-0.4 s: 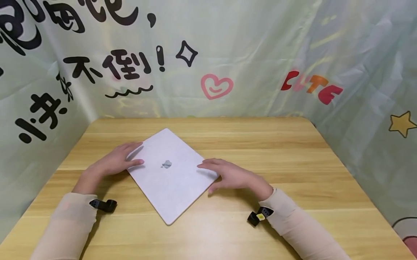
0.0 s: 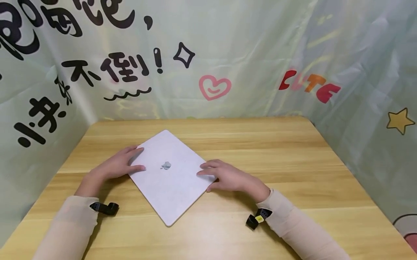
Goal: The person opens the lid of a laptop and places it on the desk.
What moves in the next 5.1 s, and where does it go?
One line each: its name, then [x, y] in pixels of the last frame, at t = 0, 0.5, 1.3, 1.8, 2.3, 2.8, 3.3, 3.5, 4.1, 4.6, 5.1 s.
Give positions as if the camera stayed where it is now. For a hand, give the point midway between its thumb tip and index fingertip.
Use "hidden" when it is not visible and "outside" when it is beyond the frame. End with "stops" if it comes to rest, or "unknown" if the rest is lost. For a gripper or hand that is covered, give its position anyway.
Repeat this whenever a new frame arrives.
silver laptop: [169, 175] [170, 175] [180, 172] [182, 172] [186, 172] [188, 172] [190, 171] [192, 171] [198, 169] [203, 168] [209, 166]
left hand: [146, 158] [146, 159] [150, 165] [149, 172] [153, 174] [158, 176] [162, 177] [164, 178] [170, 182] [177, 184] [185, 186]
right hand: [206, 184] [207, 183] [218, 172] [222, 171] [220, 173] [206, 197] [205, 204] [208, 203] [222, 197] [235, 190] [245, 185]

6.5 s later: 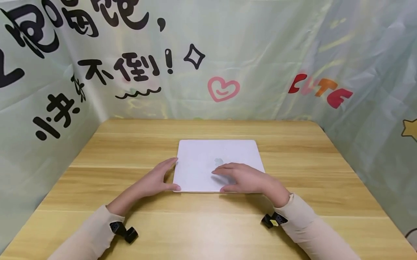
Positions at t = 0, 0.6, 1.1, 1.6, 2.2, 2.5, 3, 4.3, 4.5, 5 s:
silver laptop: [219, 165] [219, 165] [219, 166] [219, 165] [220, 164] [220, 164] [220, 163] [221, 159] [221, 157] [221, 153]
right hand: [220, 183] [219, 188] [220, 188] [220, 189] [226, 180] [224, 176] [225, 165] [225, 133] [225, 128] [225, 119]

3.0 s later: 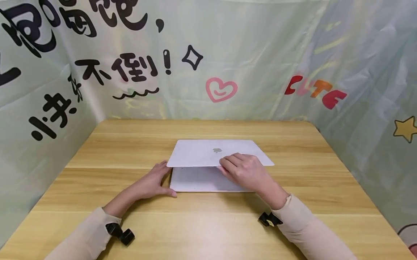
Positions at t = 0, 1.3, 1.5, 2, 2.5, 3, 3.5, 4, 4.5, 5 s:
silver laptop: [218, 162] [219, 159] [219, 157] [219, 153] [218, 149] [219, 146] [218, 144] stops
right hand: [223, 165] [223, 133] [223, 128] [223, 119] [220, 103] [219, 94] [219, 89] [220, 89] [219, 89] [226, 89]

